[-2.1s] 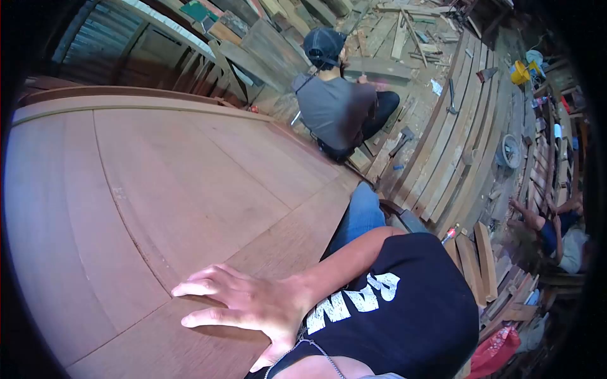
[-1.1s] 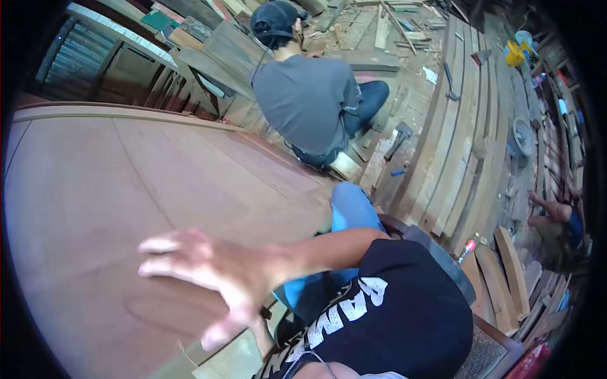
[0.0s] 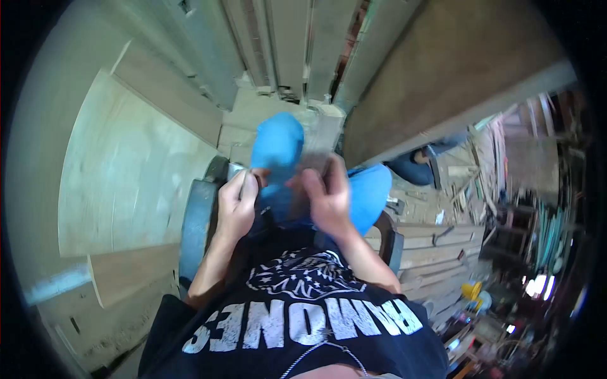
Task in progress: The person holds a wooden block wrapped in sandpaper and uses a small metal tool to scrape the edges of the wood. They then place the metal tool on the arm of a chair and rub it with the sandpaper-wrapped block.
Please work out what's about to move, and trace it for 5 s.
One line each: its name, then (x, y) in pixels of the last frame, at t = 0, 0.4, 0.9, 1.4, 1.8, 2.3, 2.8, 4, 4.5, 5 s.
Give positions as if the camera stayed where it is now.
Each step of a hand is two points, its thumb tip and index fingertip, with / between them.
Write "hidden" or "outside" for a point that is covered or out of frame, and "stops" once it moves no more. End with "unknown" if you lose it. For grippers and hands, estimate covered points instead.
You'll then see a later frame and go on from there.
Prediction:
sandpaper-wrapped wooden block: (308, 180) (255, 165) (254, 162) (409, 231) (401, 236) (404, 237) (408, 240) (368, 263) (344, 309) (350, 303)
small thin metal tool: hidden (205, 170) (194, 168) (229, 169) (253, 169) hidden hidden (323, 293) (323, 302) (323, 306)
left hand: (254, 176)/(266, 177) (199, 179)/(218, 178) (188, 177)/(208, 176) (196, 171)/(200, 163) (248, 177)/(248, 170) (263, 199)/(268, 193) (289, 237)/(294, 228) (317, 299)/(327, 289) (317, 309)/(329, 300) (316, 313)/(328, 305)
right hand: (303, 174)/(306, 158) (248, 195)/(258, 166) (242, 192)/(254, 166) (400, 240)/(417, 234) (392, 248)/(409, 241) (396, 246)/(409, 246) (400, 249)/(409, 253) (365, 270)/(377, 267) (334, 326)/(342, 297) (340, 314)/(347, 300)

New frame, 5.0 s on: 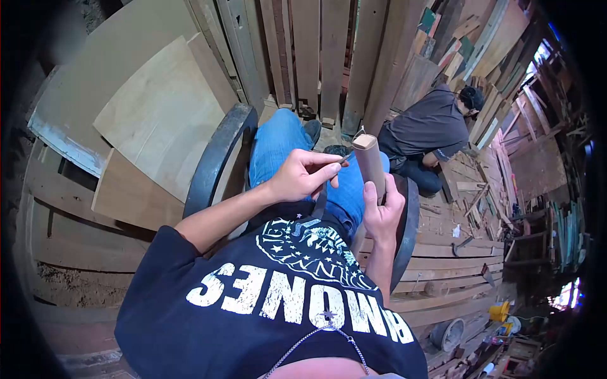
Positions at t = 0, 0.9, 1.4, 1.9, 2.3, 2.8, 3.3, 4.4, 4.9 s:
sandpaper-wrapped wooden block: (371, 168) (443, 147) (439, 131) (433, 135) (413, 132) (405, 107) (393, 129) (421, 132) (424, 133)
small thin metal tool: (343, 159) (395, 124) (382, 113) (373, 114) (376, 121) (380, 128) (366, 120) stops
left hand: (337, 167)/(349, 164) (380, 138)/(396, 130) (375, 125)/(384, 124) (364, 126)/(376, 121) (365, 136)/(379, 127) (363, 136)/(372, 135) (361, 130)/(373, 124) (355, 135)/(365, 120) (358, 139)/(367, 124)
right hand: (363, 182)/(368, 174) (436, 166)/(424, 152) (421, 160)/(421, 137) (423, 158)/(415, 142) (400, 158)/(404, 140) (397, 125)/(416, 112) (381, 155)/(408, 123) (397, 150)/(422, 125) (399, 152)/(423, 129)

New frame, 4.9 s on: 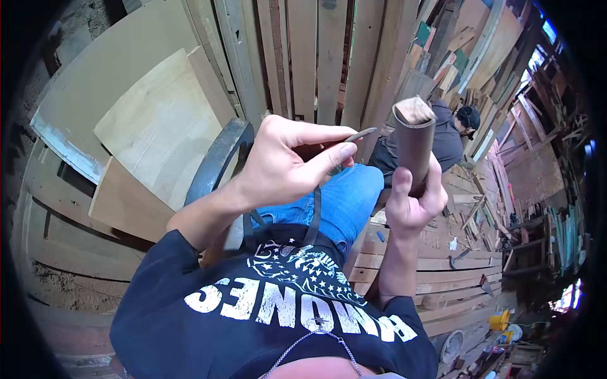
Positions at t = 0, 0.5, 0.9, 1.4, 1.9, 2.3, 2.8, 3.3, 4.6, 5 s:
sandpaper-wrapped wooden block: (414, 145) (414, 144) (405, 140) (394, 152) (415, 140) (396, 154) (393, 164) (402, 167) (401, 155) (398, 158)
small thin metal tool: (358, 135) (358, 134) (362, 137) (358, 141) (364, 143) (360, 148) (361, 149) (363, 154) (361, 148) (360, 148)
left hand: (347, 152)/(356, 138) (349, 152)/(357, 138) (352, 152)/(362, 136) (351, 154)/(362, 141) (352, 159)/(361, 143) (354, 164)/(364, 151) (354, 163)/(361, 158) (354, 167)/(364, 153) (352, 160)/(356, 145) (350, 162)/(353, 149)
right hand: (388, 165)/(413, 141) (390, 159)/(412, 137) (385, 160)/(416, 136) (370, 175)/(406, 142) (392, 159)/(417, 138) (374, 174)/(409, 143) (377, 184)/(411, 148) (383, 190)/(416, 152) (379, 178)/(414, 148) (375, 178)/(413, 148)

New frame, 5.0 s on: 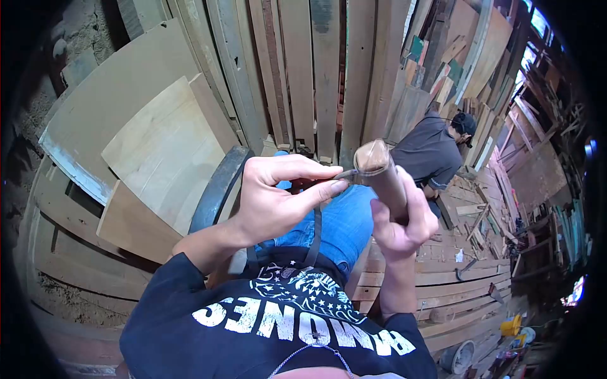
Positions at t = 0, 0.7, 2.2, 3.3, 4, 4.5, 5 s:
sandpaper-wrapped wooden block: (383, 180) (381, 191) (374, 189) (394, 184) (384, 171) (399, 178) (374, 192)
left hand: (337, 187)/(339, 176) (334, 191)/(335, 179) (338, 186)/(339, 172) (333, 173)/(343, 179) (335, 170)/(344, 177) (335, 175)/(345, 187) (337, 177)/(344, 192)
right hand: (362, 200)/(397, 169) (369, 204)/(401, 172) (361, 206)/(398, 172) (371, 201)/(407, 171) (365, 198)/(400, 169) (377, 202)/(409, 171) (357, 215)/(396, 176)

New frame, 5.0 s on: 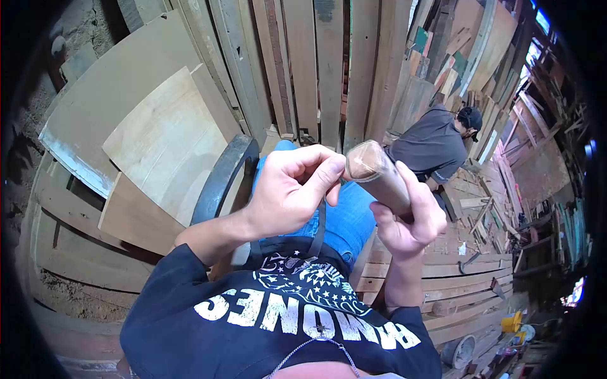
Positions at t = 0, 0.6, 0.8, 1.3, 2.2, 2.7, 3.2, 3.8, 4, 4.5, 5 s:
sandpaper-wrapped wooden block: (380, 179) (386, 165) (402, 169) (398, 176) (387, 172) (394, 173) (394, 166) (392, 167) (385, 165) stops
small thin metal tool: (351, 152) (348, 151) (350, 152) (350, 153) (351, 161) (355, 158) (360, 164) (359, 162) (355, 158) stops
left hand: (342, 162)/(350, 179) (339, 156)/(345, 185) (340, 157)/(344, 188) (342, 159)/(343, 189) (344, 164)/(344, 192) (344, 164)/(344, 190) (350, 173)/(349, 192) (350, 172)/(348, 183) (347, 169)/(346, 179) (345, 168)/(344, 174) (344, 167)/(341, 173)
right hand: (363, 203)/(403, 163) (366, 187)/(400, 155) (378, 190)/(413, 157) (373, 197)/(409, 160) (371, 194)/(407, 160) (372, 192)/(409, 158) (372, 190)/(409, 157) (369, 190)/(406, 157) stops

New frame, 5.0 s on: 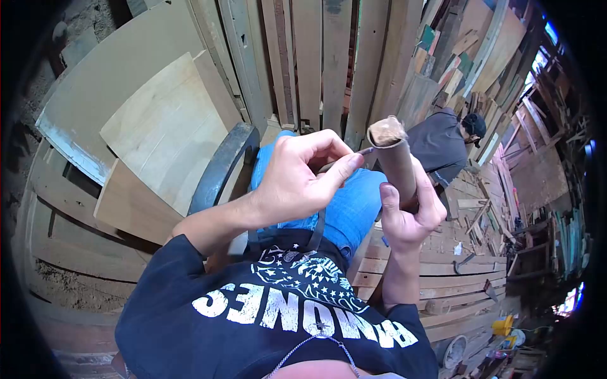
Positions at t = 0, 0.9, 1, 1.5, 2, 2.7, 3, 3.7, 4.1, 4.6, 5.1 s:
sandpaper-wrapped wooden block: (395, 159) (388, 159) (385, 159) (387, 161) (396, 164) (388, 157) (381, 155) (384, 155) (397, 161) (409, 159) (402, 174)
small thin metal tool: (363, 152) (358, 150) (357, 150) (354, 147) (359, 153) (365, 154) (356, 140) (356, 145) (366, 153) (370, 154) (367, 146)
left hand: (353, 161)/(349, 166) (353, 159)/(345, 161) (354, 160)/(345, 161) (352, 156)/(342, 156) (354, 163)/(345, 159) (353, 160)/(352, 157) (347, 149)/(351, 145) (346, 153)/(352, 142) (352, 160)/(356, 152) (358, 166)/(357, 163) (350, 156)/(360, 149)
right hand: (374, 183)/(407, 153) (372, 182)/(404, 153) (369, 182)/(402, 153) (369, 184)/(403, 154) (374, 185)/(408, 155) (369, 180)/(401, 152) (365, 179)/(397, 150) (367, 178)/(399, 150) (397, 173)/(379, 164) (427, 161)/(384, 182) (412, 196)/(383, 169)

